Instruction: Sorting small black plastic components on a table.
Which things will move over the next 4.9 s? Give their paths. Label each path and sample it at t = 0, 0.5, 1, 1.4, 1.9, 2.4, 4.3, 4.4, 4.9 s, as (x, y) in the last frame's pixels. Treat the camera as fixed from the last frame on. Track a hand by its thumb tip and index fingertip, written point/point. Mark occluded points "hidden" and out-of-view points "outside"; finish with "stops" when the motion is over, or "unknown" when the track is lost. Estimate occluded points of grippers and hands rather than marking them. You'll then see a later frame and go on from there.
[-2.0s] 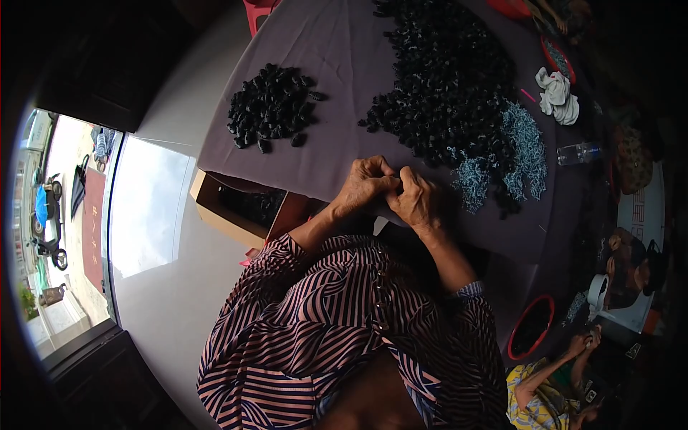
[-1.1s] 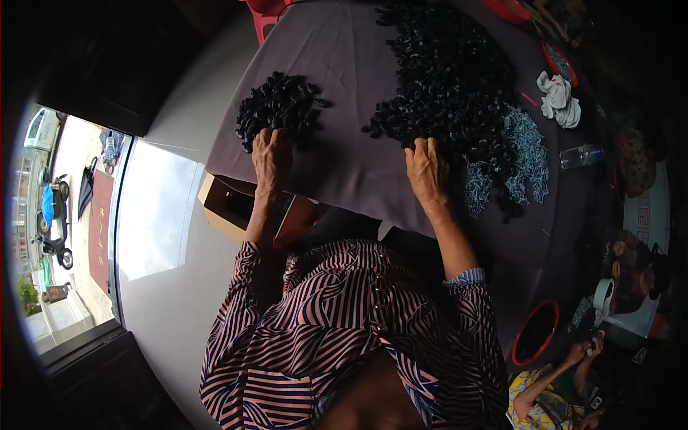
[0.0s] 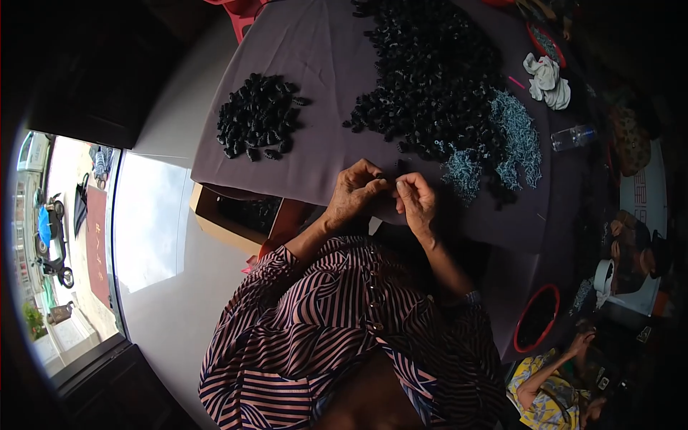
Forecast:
small black plastic lever: hidden hidden hidden hidden hidden hidden (401, 148) (404, 153) (405, 183)
left hand: (392, 193)/(390, 191) (396, 204)/(390, 199) (394, 205)/(389, 200) (396, 202)/(393, 199) (399, 196)/(401, 193) (403, 200)/(405, 197) (404, 202)/(404, 201) (403, 201)/(403, 200) (402, 197)/(404, 193)
right hand: (408, 194)/(404, 196) (448, 183)/(450, 178) (443, 177)/(452, 172) (444, 178)/(445, 171) (432, 184)/(434, 180) (414, 193)/(415, 191) (412, 154)/(405, 152) (415, 158)/(408, 155) (419, 191)/(417, 185)

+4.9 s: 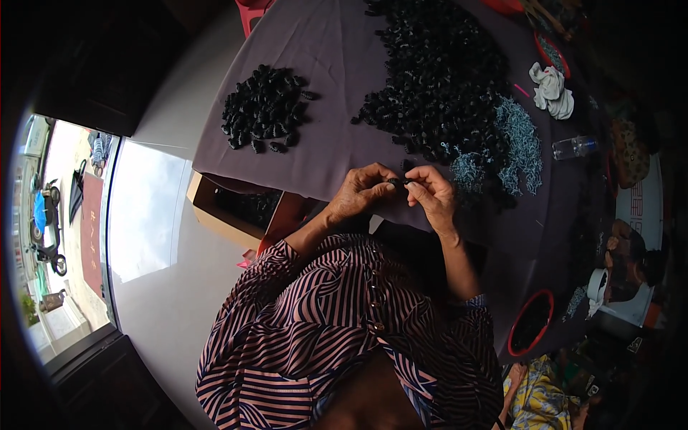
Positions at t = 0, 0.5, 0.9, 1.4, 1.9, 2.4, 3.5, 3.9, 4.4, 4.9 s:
small black plastic shell: (394, 182) (397, 185) (397, 187) (397, 191) (397, 188) hidden (397, 182) (389, 177) (346, 155) (306, 137)
left hand: (400, 196)/(402, 193) (401, 199)/(403, 197) (403, 200)/(404, 198) (403, 205)/(404, 202) (405, 202)/(403, 198) (406, 199)/(400, 199) (403, 198)/(397, 199) (397, 194)/(391, 192) (305, 142)/(307, 125) (350, 170)/(351, 160)
right hand: (417, 191)/(416, 186) (412, 193)/(411, 191) (414, 197)/(420, 204) (412, 201)/(420, 206) (411, 207)/(417, 201) (403, 205)/(413, 196) (452, 154)/(453, 145) (447, 154)/(452, 151) (450, 157)/(453, 151) (448, 166)/(448, 159)

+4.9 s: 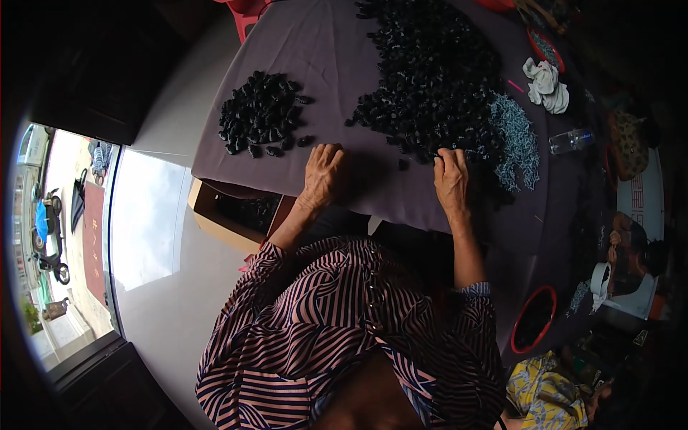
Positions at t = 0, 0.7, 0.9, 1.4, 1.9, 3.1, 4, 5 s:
small black plastic shell: (403, 164) (403, 164) (401, 165) (397, 167) (403, 173) (416, 193) (394, 180) (401, 185)
small black plastic lever: (349, 123) (349, 123) (349, 123) (349, 123) (349, 123) (367, 125) (405, 181) (405, 185)
left hand: (350, 173)/(351, 164) (398, 180)/(391, 173) (405, 176)/(401, 166) (402, 180)/(402, 174) (410, 187)/(411, 185) (420, 208)/(418, 202) (400, 192)/(401, 190) (405, 197)/(406, 196)
right hand: (448, 167)/(448, 160) (438, 180)/(435, 171) (428, 181)/(429, 177) (427, 187)/(429, 181) (420, 183)/(418, 178) (388, 131)/(384, 129) (423, 192)/(421, 188) (415, 193)/(413, 187)

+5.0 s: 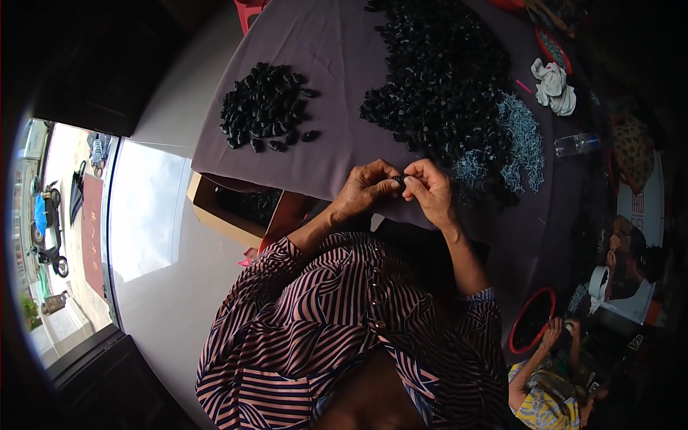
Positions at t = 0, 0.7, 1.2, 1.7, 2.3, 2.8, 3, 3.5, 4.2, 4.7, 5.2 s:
right hand: (414, 187)/(413, 182) (419, 196)/(422, 197) (420, 195)/(421, 198) (420, 195)/(424, 196) (419, 191)/(420, 190) (421, 192)/(424, 192) (420, 196)/(423, 194) (404, 203)/(417, 195) (400, 202)/(411, 193) (402, 198)/(413, 190) (407, 198)/(420, 177)

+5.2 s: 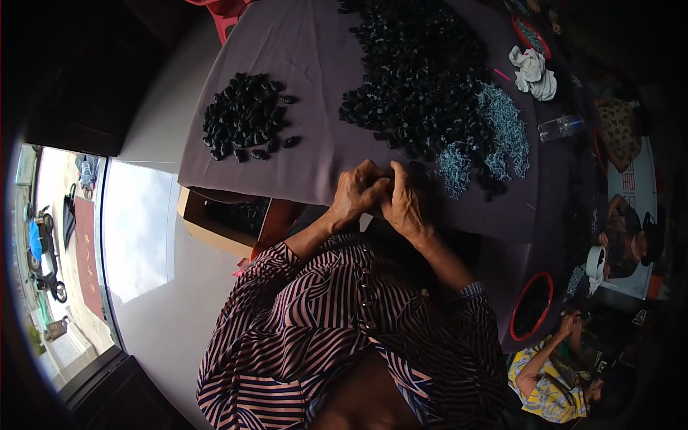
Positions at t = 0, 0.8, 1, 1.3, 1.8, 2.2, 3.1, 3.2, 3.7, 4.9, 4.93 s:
left hand: (391, 192)/(387, 190) (297, 158)/(297, 147) (296, 155)/(296, 140) (373, 181)/(376, 165) (414, 188)/(416, 181) (409, 190)/(409, 183) (412, 185)/(410, 179) (412, 189)/(411, 181) (412, 186)/(405, 184) (372, 149)/(368, 146) (370, 145)/(366, 140)
right hand: (389, 201)/(400, 180) (428, 187)/(432, 185) (426, 184)/(429, 181) (429, 185)/(432, 182) (424, 190)/(425, 185) (419, 191)/(420, 183) (427, 186)/(428, 177) (426, 188)/(426, 178) (430, 189)/(431, 179) (422, 187)/(419, 183) (423, 187)/(420, 183)

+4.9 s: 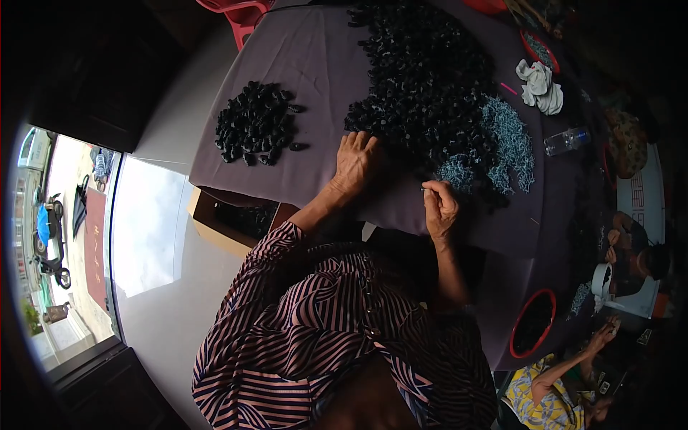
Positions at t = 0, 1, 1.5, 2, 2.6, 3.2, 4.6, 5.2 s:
small black plastic shell: hidden hidden hidden (392, 145) (398, 173) (403, 190) (388, 198) (387, 190)
small black plastic lever: hidden hidden hidden hidden hidden (383, 160) (384, 165) (417, 171)
left hand: (385, 156)/(382, 152) (387, 167)/(384, 158) (401, 160)/(403, 150) (391, 141)/(402, 149) (406, 185)/(409, 177) (407, 203)/(407, 199) (395, 209)/(397, 208) (394, 201)/(396, 201)
right hand: (436, 200)/(433, 196) (433, 192)/(432, 186) (431, 192)/(430, 187) (436, 193)/(435, 188) (437, 198)/(435, 194) (422, 197)/(422, 193) (399, 176)/(394, 166) (430, 174)/(426, 177)

